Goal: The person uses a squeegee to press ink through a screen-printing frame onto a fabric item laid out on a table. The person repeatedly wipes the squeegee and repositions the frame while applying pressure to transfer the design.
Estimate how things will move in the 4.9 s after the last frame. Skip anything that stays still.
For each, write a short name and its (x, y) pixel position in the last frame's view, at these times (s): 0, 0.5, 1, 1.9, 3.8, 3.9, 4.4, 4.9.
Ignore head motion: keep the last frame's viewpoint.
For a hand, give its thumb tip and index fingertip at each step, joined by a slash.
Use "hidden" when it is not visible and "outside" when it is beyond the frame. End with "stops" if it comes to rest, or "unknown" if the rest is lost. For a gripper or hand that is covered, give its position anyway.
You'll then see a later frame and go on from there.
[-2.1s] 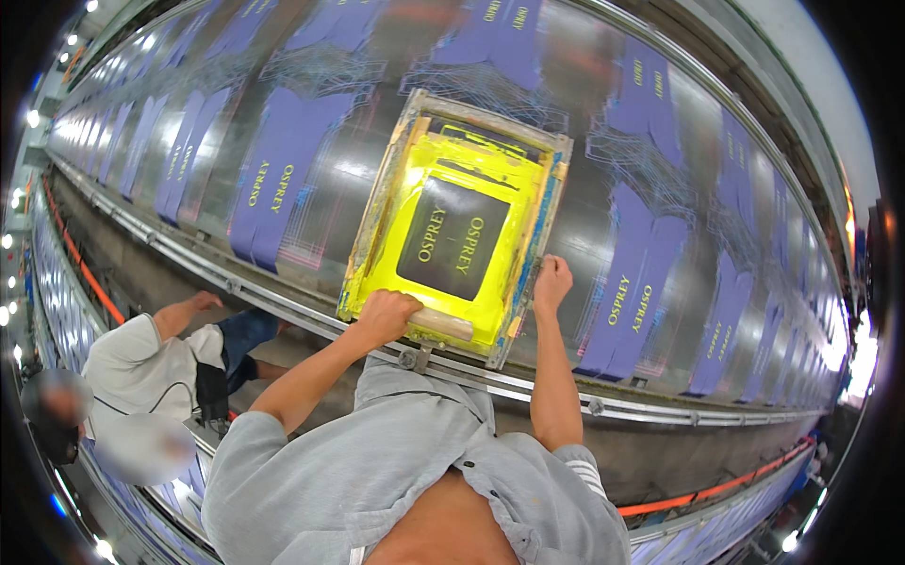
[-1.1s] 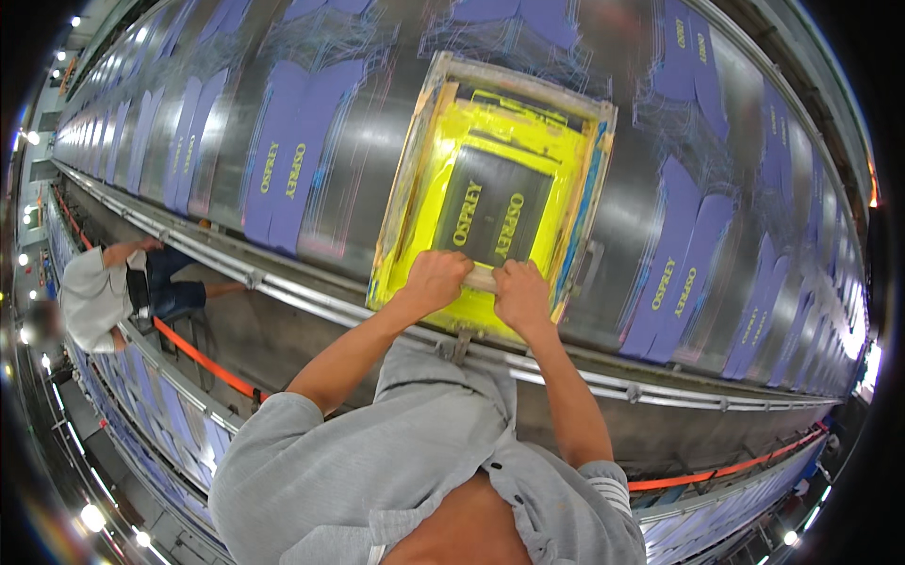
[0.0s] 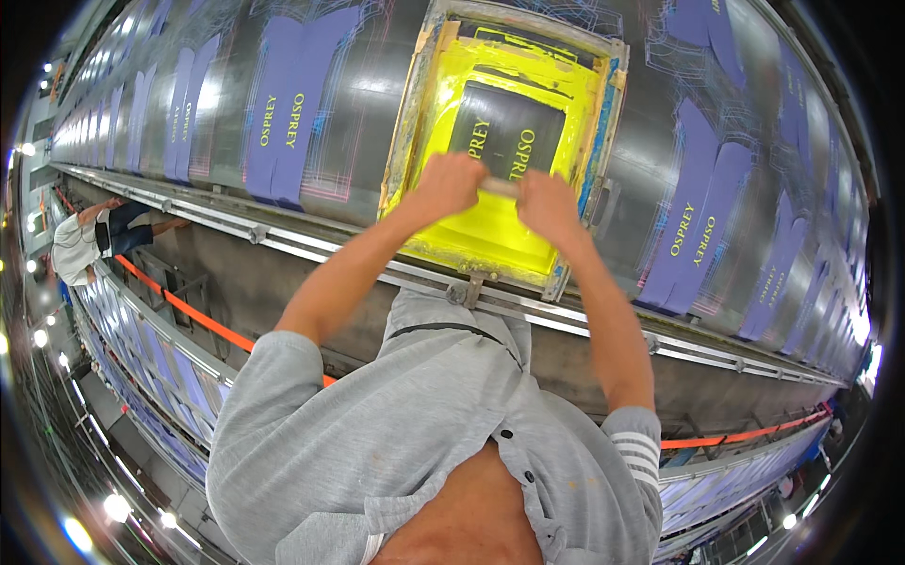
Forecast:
screen-printing frame with yellow ink: (505, 148) (505, 148) (507, 151) (341, 120) (311, 118) stops
wooden-handled squeegee: (496, 186) (506, 171) (500, 229) (328, 210) (314, 191) (313, 193) (350, 69) (314, 196)
left hand: (468, 185)/(479, 183) (478, 169)/(489, 163) (468, 224)/(479, 219) (305, 214)/(310, 207) (296, 187)/(310, 180) (295, 189)/(309, 182) (326, 79)/(339, 72) (299, 198)/(309, 189)
right hand: (526, 199)/(523, 194) (533, 184)/(528, 175) (621, 178)/(620, 181) (452, 121)/(448, 126) (332, 190)/(333, 186) (331, 193)/(332, 190) (368, 78)/(370, 74) (331, 177)/(340, 156)

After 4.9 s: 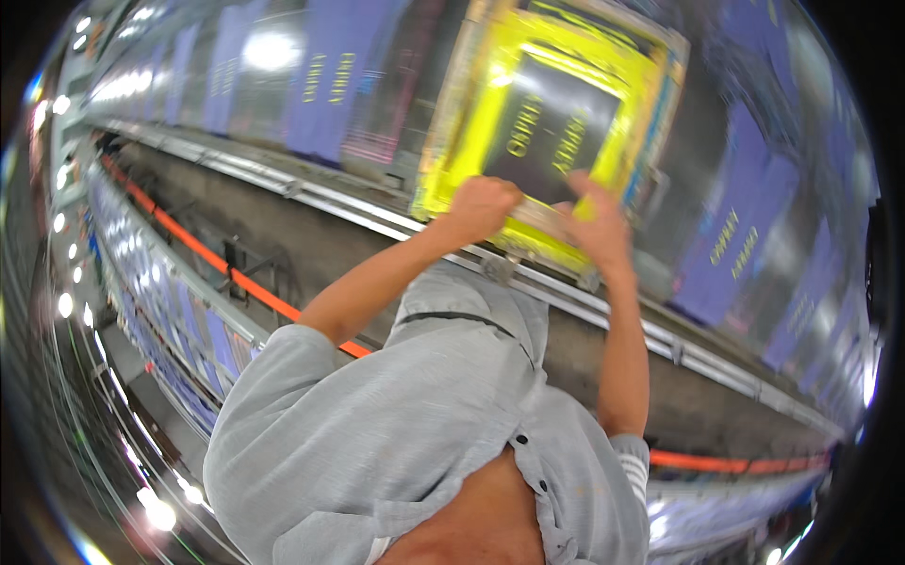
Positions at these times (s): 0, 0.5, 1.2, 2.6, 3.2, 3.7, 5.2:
screen-printing frame with yellow ink: (553, 130) (564, 125) (578, 135) (625, 171) (618, 156) (540, 117) (536, 101)
wooden-handled squeegee: (532, 215) (554, 211) (555, 222) (576, 255) (574, 234) (524, 220) (552, 85)
left hand: (501, 208)/(516, 201) (521, 209)/(529, 204) (550, 232)/(547, 228) (592, 281)/(586, 266) (588, 258)/(580, 239) (490, 217)/(498, 213) (516, 82)/(533, 79)
right hand: (570, 205)/(580, 183) (680, 170)/(675, 173) (687, 193)/(682, 193) (709, 213)/(702, 220) (706, 207)/(698, 216) (667, 166)/(667, 167) (582, 108)/(579, 106)

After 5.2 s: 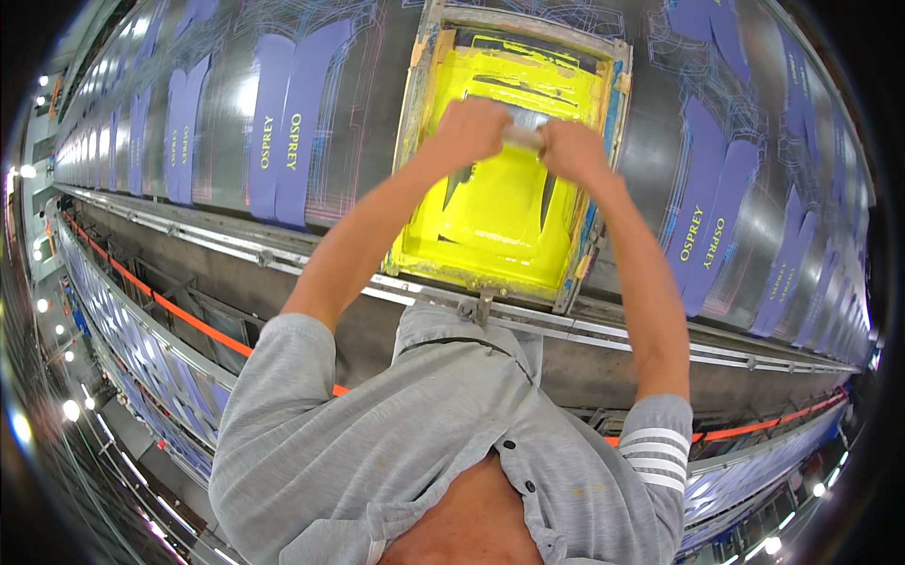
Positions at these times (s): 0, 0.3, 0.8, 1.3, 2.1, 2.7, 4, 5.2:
screen-printing frame with yellow ink: (509, 155) (509, 155) (509, 155) (509, 155) (402, 134) (303, 137) stops
wooden-handled squeegee: (520, 134) (529, 107) (510, 165) (503, 217) (406, 220) (282, 224) (300, 113) (291, 180)
left hand: (488, 138)/(502, 131) (497, 112)/(511, 106) (478, 166)/(494, 160) (475, 215)/(488, 206) (370, 222)/(389, 209) (263, 221)/(276, 212) (278, 120)/(289, 116) (271, 181)/(282, 173)
right hand: (549, 151)/(547, 148) (557, 125)/(554, 120) (540, 179)/(538, 174) (528, 224)/(526, 216) (531, 147)/(530, 148) (391, 124)/(398, 127) (318, 120)/(320, 118) (306, 184)/(308, 178)

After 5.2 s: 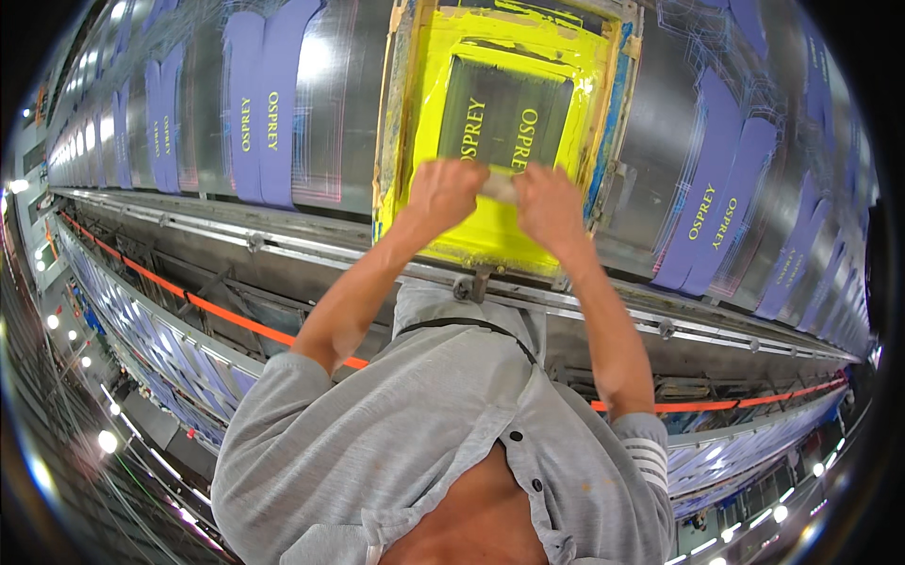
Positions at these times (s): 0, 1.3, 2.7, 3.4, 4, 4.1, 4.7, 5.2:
screen-printing frame with yellow ink: (505, 124) (294, 107) (252, 113) (252, 113) (252, 113) (252, 113) (287, 112) (212, 127)
wooden-handled squeegee: (498, 186) (279, 188) (282, 122) (276, 182) (283, 141) (280, 180) (283, 181) (219, 191)
left hand: (465, 183)/(482, 174) (255, 189)/(266, 182) (261, 127)/(269, 126) (260, 179)/(268, 173) (263, 146)/(272, 138) (261, 180)/(270, 171) (259, 184)/(270, 173) (204, 193)/(213, 183)
right hand: (524, 195)/(523, 186) (375, 95)/(380, 101) (299, 129)/(300, 124) (293, 181)/(296, 178) (301, 143)/(302, 137) (294, 182)/(297, 172) (382, 92)/(393, 93) (286, 111)/(295, 111)

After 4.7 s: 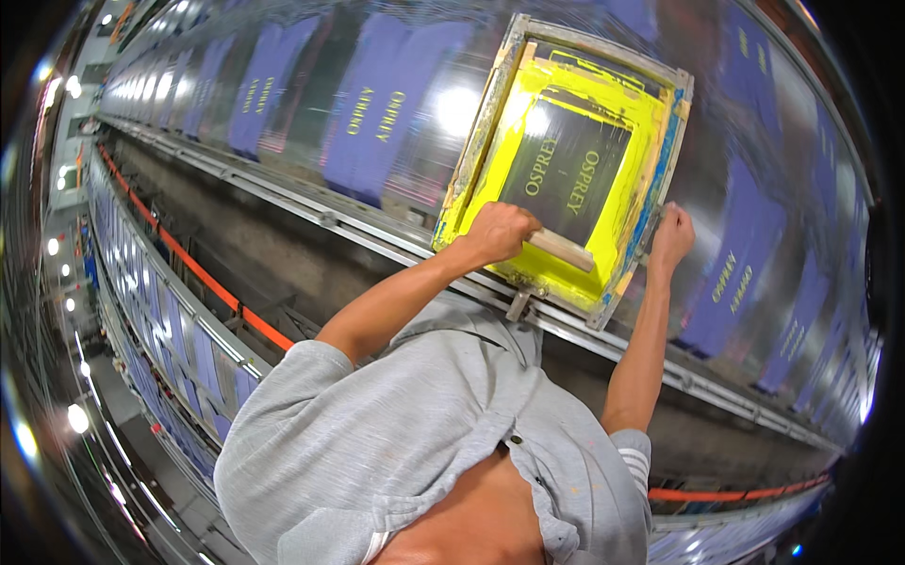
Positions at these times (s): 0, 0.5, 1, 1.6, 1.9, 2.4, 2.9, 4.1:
screen-printing frame with yellow ink: (563, 172) (478, 140) (478, 133) (474, 131) (474, 131) (474, 131) (474, 131) (344, 104)
wooden-handled squeegee: (547, 242) (435, 217) (471, 161) (456, 200) (481, 144) (457, 206) (510, 94) (333, 169)
left hand: (511, 233)/(529, 227) (410, 210)/(430, 204) (441, 152)/(460, 149) (436, 189)/(452, 186) (454, 141)/(464, 139) (436, 196)/(452, 192) (482, 94)/(491, 93) (313, 170)/(330, 157)
right hand: (668, 203)/(665, 205) (574, 173)/(572, 177) (571, 155)/(578, 155) (481, 205)/(479, 202) (504, 158)/(504, 156) (480, 212)/(479, 207) (529, 109)/(527, 106) (440, 121)/(445, 122)

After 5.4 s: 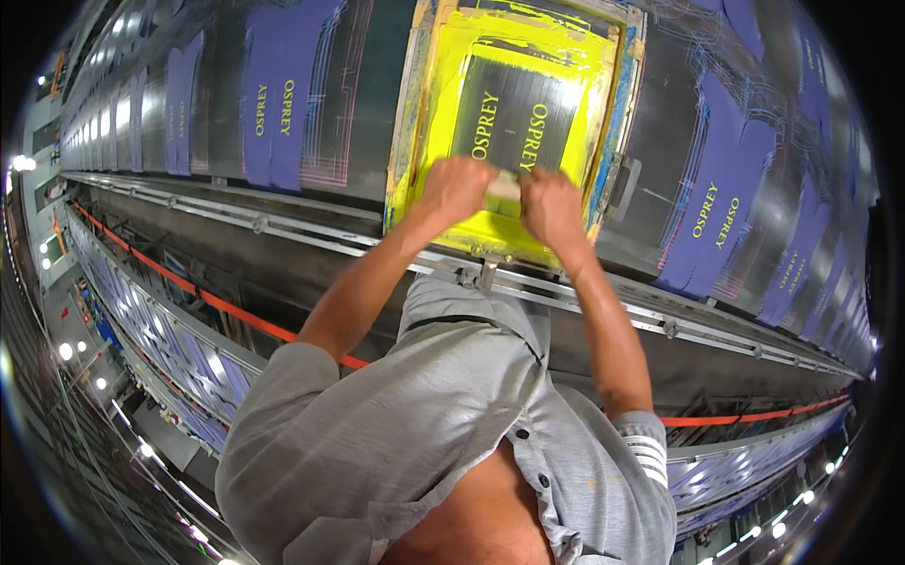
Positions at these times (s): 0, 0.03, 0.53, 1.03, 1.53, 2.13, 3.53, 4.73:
screen-printing frame with yellow ink: (515, 124) (515, 124) (515, 124) (515, 124) (515, 124) (509, 129) (273, 103) (273, 103)
wooden-handled squeegee: (502, 185) (498, 199) (538, 62) (502, 180) (525, 113) (502, 209) (302, 59) (291, 130)
left hand: (479, 174)/(492, 169) (473, 197)/(489, 192) (504, 57)/(521, 53) (469, 178)/(487, 173) (494, 110)/(510, 108) (465, 205)/(484, 194) (287, 69)/(297, 64) (277, 136)/(291, 127)
right hand: (533, 184)/(530, 177) (524, 208)/(521, 201) (566, 72)/(565, 72) (532, 192)/(531, 191) (552, 118)/(551, 117) (631, 146)/(633, 147) (304, 51)/(318, 34) (302, 130)/(302, 132)

